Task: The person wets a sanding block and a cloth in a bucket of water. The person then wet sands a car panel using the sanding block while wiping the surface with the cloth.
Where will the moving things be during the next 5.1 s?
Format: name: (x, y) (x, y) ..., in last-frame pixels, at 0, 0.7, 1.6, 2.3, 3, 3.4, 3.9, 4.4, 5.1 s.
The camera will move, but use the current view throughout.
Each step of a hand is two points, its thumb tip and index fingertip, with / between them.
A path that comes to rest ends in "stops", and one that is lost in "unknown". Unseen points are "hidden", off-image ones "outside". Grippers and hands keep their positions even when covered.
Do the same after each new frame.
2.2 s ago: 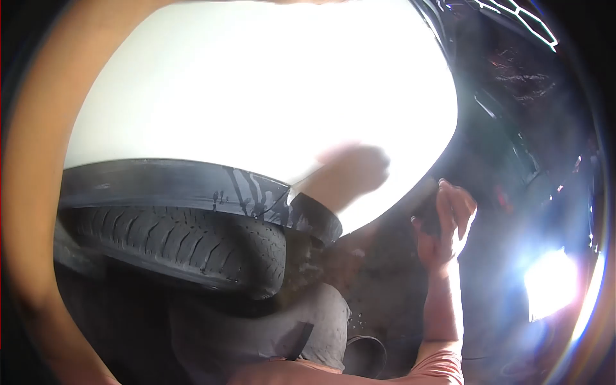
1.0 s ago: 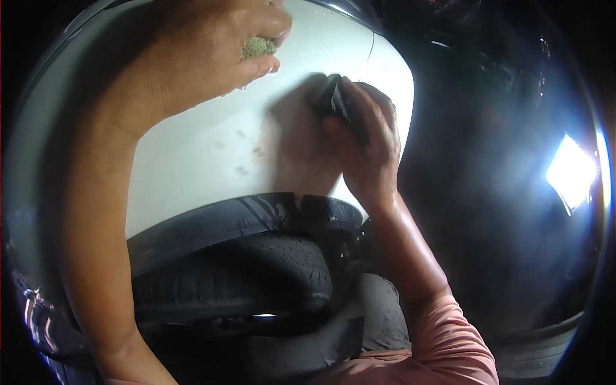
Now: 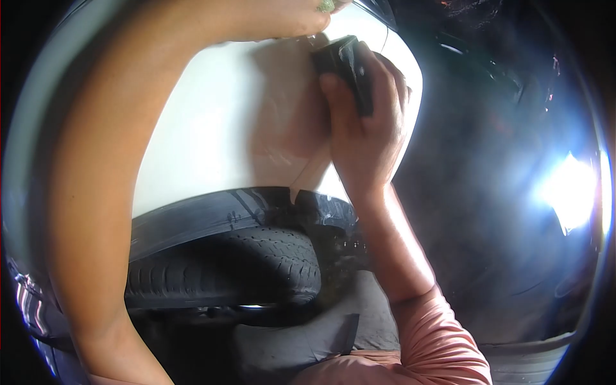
sanding block wrapped in dark sandpaper: (348, 73) (328, 68) (380, 165) (370, 96) (414, 95) (456, 76) (453, 150) hidden hidden
green cloth: (327, 6) hidden (324, 21) (329, 11) (331, 17) (327, 10) (324, 4) outside outside
left hand: (332, 14)/(323, 6) outside (325, 19)/(317, 16) (329, 18)/(338, 9) (343, 15)/(342, 10) (328, 33)/(323, 25) (344, 20)/(348, 11) unknown
right hand: (317, 97)/(350, 54) (292, 91)/(324, 51) (368, 177)/(395, 141) (345, 120)/(376, 72) (398, 103)/(424, 74) (470, 53)/(470, 52) (462, 126)/(446, 137) unknown

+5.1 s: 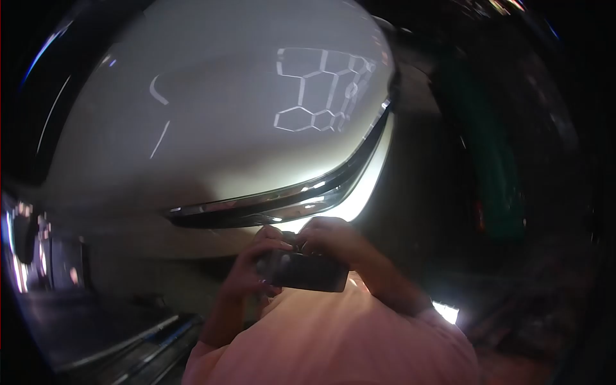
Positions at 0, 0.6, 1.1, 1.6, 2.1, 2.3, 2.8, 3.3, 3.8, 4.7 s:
sanding block wrapped in dark sandpaper: (302, 271) (418, 228) (272, 275) (290, 246) (284, 240) (290, 236) (278, 242) (292, 235) (276, 244) (276, 243)
green cloth: (291, 240) (400, 211) (305, 212) (241, 222) (242, 240) (248, 243) (251, 238) (251, 241) (248, 235) (252, 239)
left hand: (286, 296)/(289, 249) (424, 254)/(405, 207) (263, 276)/(254, 279) (273, 258)/(268, 259) (262, 252)/(262, 251) (264, 250)/(264, 249) (262, 251)/(263, 248) (273, 246)/(271, 245) (260, 251)/(261, 249) (254, 251)/(251, 252)
right hand: (305, 230)/(301, 235) (390, 190)/(363, 198) (294, 208)/(271, 213) (218, 239)/(222, 240) (230, 256)/(225, 263) (236, 263)/(233, 264) (235, 260)/(235, 257) (234, 260)/(233, 255) (228, 257)/(230, 252) (234, 262)/(238, 256)

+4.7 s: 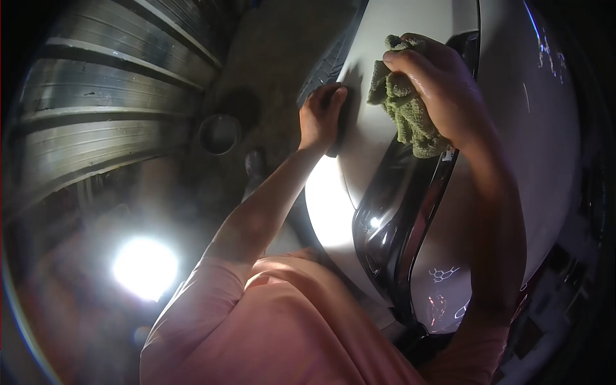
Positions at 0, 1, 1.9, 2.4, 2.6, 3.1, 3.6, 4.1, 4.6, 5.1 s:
sanding block wrapped in dark sandpaper: (337, 120) (337, 95) (335, 112) (334, 96) (337, 115) (335, 86) (337, 114) (330, 90) (335, 103) (332, 92)
green cloth: (408, 101) (412, 103) (367, 108) (371, 111) (370, 112) (371, 114) (368, 117) (368, 120) (367, 114) (373, 118)
left hand: (343, 88)/(337, 84) (349, 86)/(340, 80) (345, 98)/(334, 93) (344, 90)/(334, 88) (349, 103)/(337, 98) (342, 75)/(335, 73) (349, 100)/(339, 92) (342, 83)/(335, 81) (344, 88)/(335, 84) (341, 82)/(335, 82)
right hand: (391, 55)/(386, 65) (392, 64)/(396, 67) (379, 121)/(366, 100) (382, 117)/(376, 105) (382, 118)/(377, 105) (381, 116)/(379, 104) (377, 118)/(376, 108) (378, 124)/(376, 113) (380, 120)/(368, 110) (385, 121)/(375, 111)

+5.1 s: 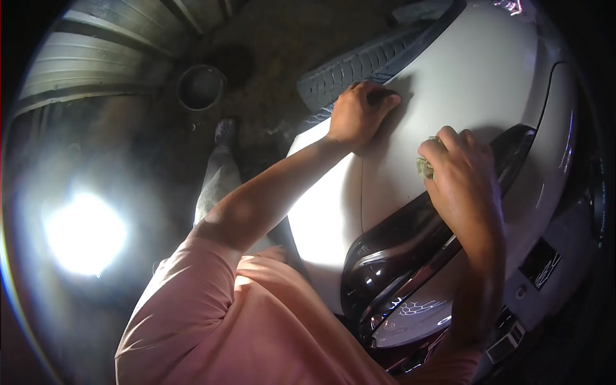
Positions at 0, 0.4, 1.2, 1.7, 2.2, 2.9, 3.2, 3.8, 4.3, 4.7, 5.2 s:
sanding block wrapped in dark sandpaper: (377, 104) (377, 103) (380, 113) (386, 100) (370, 130) (365, 137) (367, 137) (376, 118) (279, 111) (247, 173) (279, 134)
left hand: (396, 101)/(383, 95) (394, 107)/(379, 98) (401, 112)/(383, 101) (405, 100)/(388, 93) (391, 123)/(376, 111) (387, 131)/(370, 119) (389, 134)/(373, 120) (394, 120)/(380, 109) (276, 76)/(270, 81) (243, 142)/(240, 149) (274, 83)/(280, 65)
right hand: (435, 173)/(433, 159) (439, 174)/(433, 161) (437, 173)/(433, 161) (435, 172)/(432, 164) (436, 174)/(433, 161) (434, 173)/(430, 162) (432, 173)/(429, 163) (433, 174)/(431, 162) (431, 172)/(428, 157) (433, 173)/(431, 157) (449, 169)/(451, 158)

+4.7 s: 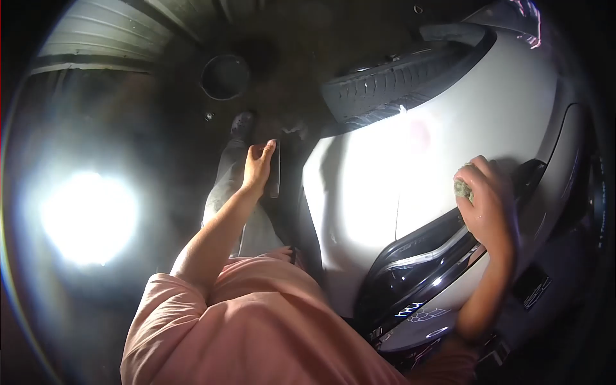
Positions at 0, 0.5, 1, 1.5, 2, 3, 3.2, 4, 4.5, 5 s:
sanding block wrapped in dark sandpaper: (273, 171) (351, 144) (497, 70) (514, 58) (498, 44) (485, 44) (429, 16) outside outside outside
green cloth: (463, 188) (471, 188) (496, 190) (502, 76) (500, 48) outside outside outside outside outside
left hand: (274, 140)/(267, 145) (367, 97)/(361, 76) (510, 33)/(494, 36) (517, 22)/(509, 45) (499, 21)/(480, 26) (487, 55)/(465, 50) (448, 29)/(419, 34) (382, 6)/(344, 23) outside/(358, 14) (390, 3)/(338, 34)
right hand: (462, 194)/(463, 180) (480, 194)/(481, 184) (493, 192)/(501, 191) (500, 90)/(527, 96) (513, 57)/(509, 59) (496, 11)/(491, 45) outside/(415, 21) outside outside outside

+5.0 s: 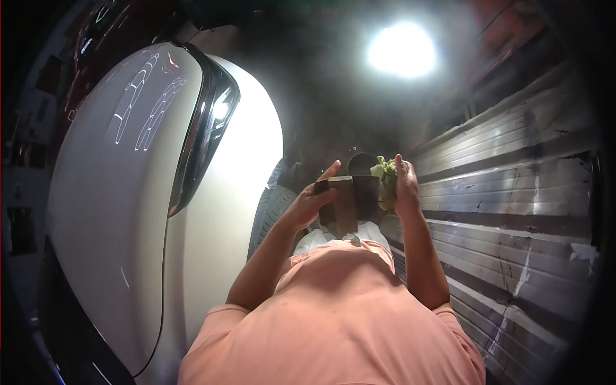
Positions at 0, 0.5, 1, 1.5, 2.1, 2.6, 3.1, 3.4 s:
sanding block wrapped in dark sandpaper: (346, 200) (371, 187) (368, 180) (369, 212) (381, 204) (358, 191) (323, 172) (274, 162)
green cloth: (385, 181) (365, 162) (360, 186) (370, 179) (368, 178) (396, 167) (334, 140) (235, 141)
left hand: (336, 188)/(337, 167) (363, 172)/(360, 165) (363, 182)/(365, 192) (367, 178)/(367, 172) (369, 175)/(369, 172) (398, 167)/(388, 164) (331, 145)/(333, 131) (228, 157)/(241, 145)
right hand: (397, 157)/(386, 159) (379, 183)/(380, 167) (371, 187)/(374, 176) (373, 208)/(368, 209) (390, 198)/(379, 200) (391, 170)/(386, 167) (323, 169)/(321, 170) (273, 162)/(276, 157)

